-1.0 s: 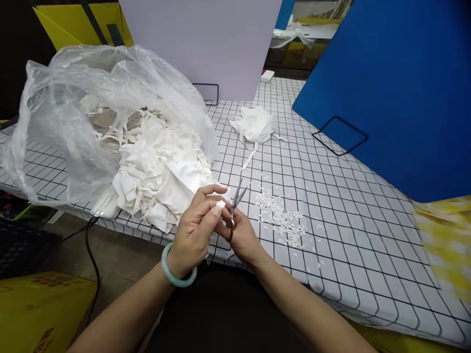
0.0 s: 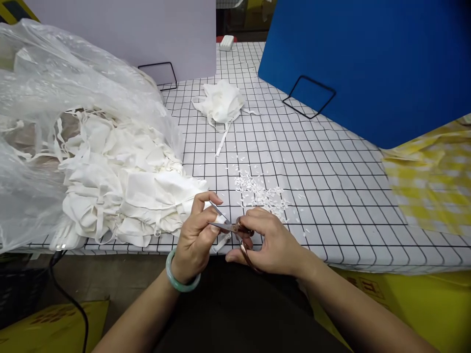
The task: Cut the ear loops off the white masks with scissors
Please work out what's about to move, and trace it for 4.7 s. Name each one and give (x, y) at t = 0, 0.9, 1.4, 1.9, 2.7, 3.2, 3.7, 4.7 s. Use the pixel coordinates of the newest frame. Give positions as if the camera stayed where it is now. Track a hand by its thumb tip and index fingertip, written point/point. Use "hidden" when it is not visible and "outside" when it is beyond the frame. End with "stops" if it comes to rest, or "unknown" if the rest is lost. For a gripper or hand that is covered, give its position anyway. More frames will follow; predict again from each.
metal scissors with copper handles: (235, 228) (290, 219) (271, 176) outside (224, 170) hidden (245, 83) (235, 195)
white fabric mask: (173, 191) (186, 196) (222, 195) (228, 104) (224, 96) stops
white fabric mask: hidden hidden hidden hidden (192, 196) (199, 69) (192, 129) (189, 189)
left hand: (219, 223)/(225, 238) (261, 214)/(265, 227) (184, 202)/(181, 205) outside (168, 204)/(160, 212) (197, 182)/(197, 166) (163, 203)/(169, 210) (204, 224)/(220, 228)
right hand: (221, 253)/(251, 247) (267, 227)/(269, 229) (243, 189)/(252, 185) outside (212, 182)/(212, 178) unknown

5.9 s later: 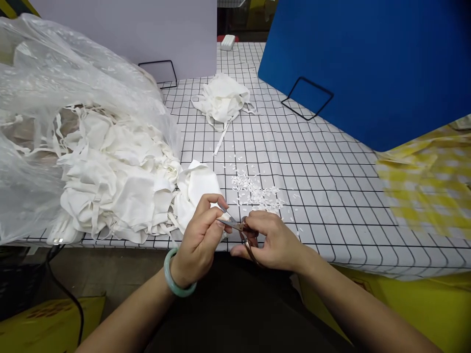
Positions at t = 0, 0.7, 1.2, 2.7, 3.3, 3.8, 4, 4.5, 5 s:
metal scissors with copper handles: (241, 227) (257, 227) (272, 226) (238, 210) (237, 233) (256, 218) (273, 205) (265, 243) (260, 240)
left hand: (223, 217)/(231, 234) (245, 215)/(250, 231) (254, 208)/(256, 227) (207, 223)/(219, 225) (206, 230)/(220, 238) (242, 219)/(248, 232) (243, 212)/(249, 225) (237, 214)/(244, 226) (241, 219)/(249, 233)
right hand: (228, 249)/(255, 245) (244, 237)/(273, 242) (255, 238)/(258, 227) (208, 223)/(208, 218) (222, 244)/(233, 231) (234, 220)/(238, 219) (251, 211)/(254, 211) (249, 263)/(273, 260) (247, 262)/(274, 259)

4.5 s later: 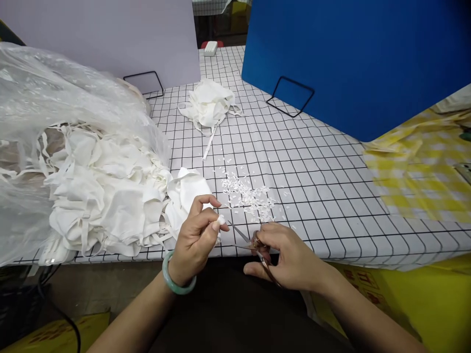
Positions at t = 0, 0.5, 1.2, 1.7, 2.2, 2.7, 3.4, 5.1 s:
metal scissors with copper handles: (254, 246) (248, 243) (246, 239) (251, 239) (281, 193) (254, 205) (268, 186) hidden
white fabric mask: (188, 196) (188, 199) (192, 201) (196, 201) (190, 204) (198, 216) (180, 229) (144, 73)
left hand: (220, 220)/(229, 231) (224, 226)/(233, 238) (232, 235)/(240, 244) (240, 234)/(248, 244) (244, 229)/(249, 233) (176, 242)/(183, 239) (169, 244)/(172, 242) (142, 214)/(162, 221)
right hand: (238, 268)/(263, 263) (236, 268)/(264, 262) (233, 261)/(265, 257) (236, 254)/(268, 253) (267, 206)/(288, 202) (237, 219)/(253, 215) (222, 213)/(243, 210) unknown

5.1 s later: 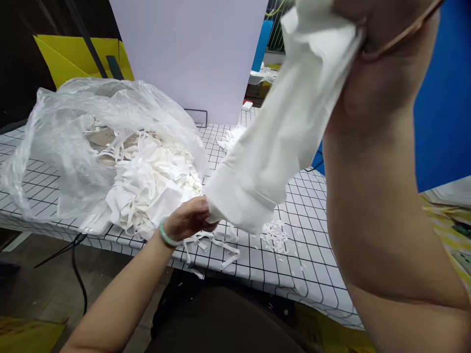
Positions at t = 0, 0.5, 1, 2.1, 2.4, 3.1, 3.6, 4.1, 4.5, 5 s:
metal scissors with copper handles: (408, 31) (231, 211) (243, 187) (255, 245) (257, 244) (262, 248) (301, 248) (225, 200) (275, 93) (253, 204)
white fabric mask: (276, 132) (214, 208) (220, 203) (213, 215) (213, 215) (214, 215) (217, 211) (197, 216) (246, 114) (242, 140)
left hand: (215, 202)/(218, 213) (204, 216)/(211, 220) (209, 219)/(207, 218) (245, 229)/(248, 243) (248, 231)/(250, 246) (255, 235)/(263, 247) (263, 230)/(268, 244) (196, 205)/(194, 190) (245, 113)/(243, 106) (258, 203)/(263, 204)
right hand: (312, 26)/(305, 32) (216, 216)/(220, 206) (232, 200)/(235, 195) (244, 260)/(262, 262) (245, 258)/(265, 262) (250, 256)/(274, 265) (278, 250)/(279, 249) (221, 209)/(222, 206) (259, 111)/(266, 104) (250, 217)/(251, 216)

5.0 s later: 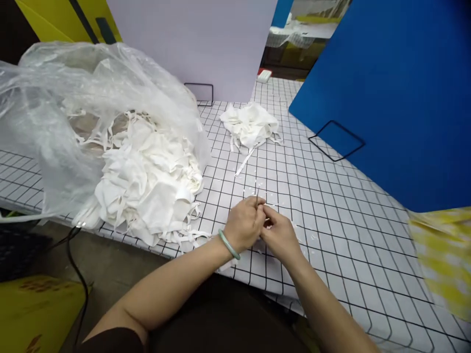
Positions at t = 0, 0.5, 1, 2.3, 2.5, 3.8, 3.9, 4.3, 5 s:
metal scissors with copper handles: (258, 204) (221, 218) (212, 199) (262, 233) (253, 225) (258, 255) (259, 255) (276, 262) (282, 247)
white fabric mask: (160, 207) (167, 207) (161, 204) (195, 231) (199, 224) (211, 225) (211, 225) (226, 222) (220, 232)
left hand: (263, 205)/(270, 205) (173, 219)/(166, 216) (187, 203)/(185, 198) (231, 221)/(245, 233) (237, 223)/(249, 234) (247, 242)/(249, 255) (249, 242)/(251, 258) (271, 245)/(273, 260) (194, 226)/(198, 227)
right hand: (253, 219)/(253, 218) (205, 217)/(215, 209) (196, 203)/(205, 192) (228, 241)/(244, 231) (224, 237)/(236, 230) (242, 267)/(267, 278) (243, 267)/(268, 280) (260, 266)/(284, 286) (252, 245)/(264, 242)

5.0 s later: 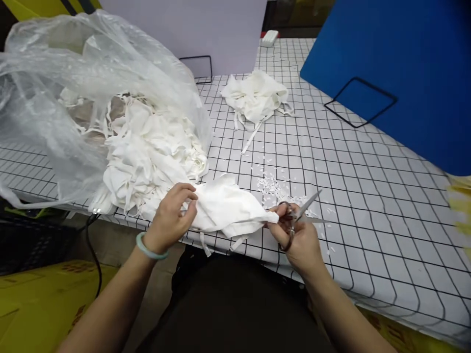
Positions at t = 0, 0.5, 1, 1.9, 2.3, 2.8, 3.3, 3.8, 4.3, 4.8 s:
metal scissors with copper handles: (295, 220) (403, 192) (417, 86) (239, 233) (258, 229) (259, 233) (259, 232) (288, 238) (270, 219) (241, 230)
white fabric mask: (228, 208) (263, 203) (250, 170) (219, 192) (225, 188) (231, 187) (232, 186) (240, 192) (228, 194) (227, 189)
left hand: (201, 204)/(206, 205) (174, 217)/(170, 217) (221, 237)/(234, 237) (215, 204)/(224, 224) (233, 215)/(243, 230) (243, 218)/(247, 238) (246, 219)/(253, 235) (285, 219)/(285, 236) (216, 208)/(221, 223) (229, 218)/(236, 236)
right hand: (262, 219)/(275, 217) (320, 197)/(349, 194) (282, 129)/(313, 119) (222, 228)/(227, 227) (240, 245)/(257, 240) (240, 249)/(264, 249) (240, 246)/(266, 251) (270, 239)/(292, 258) (246, 225)/(257, 218) (223, 248)/(248, 244)

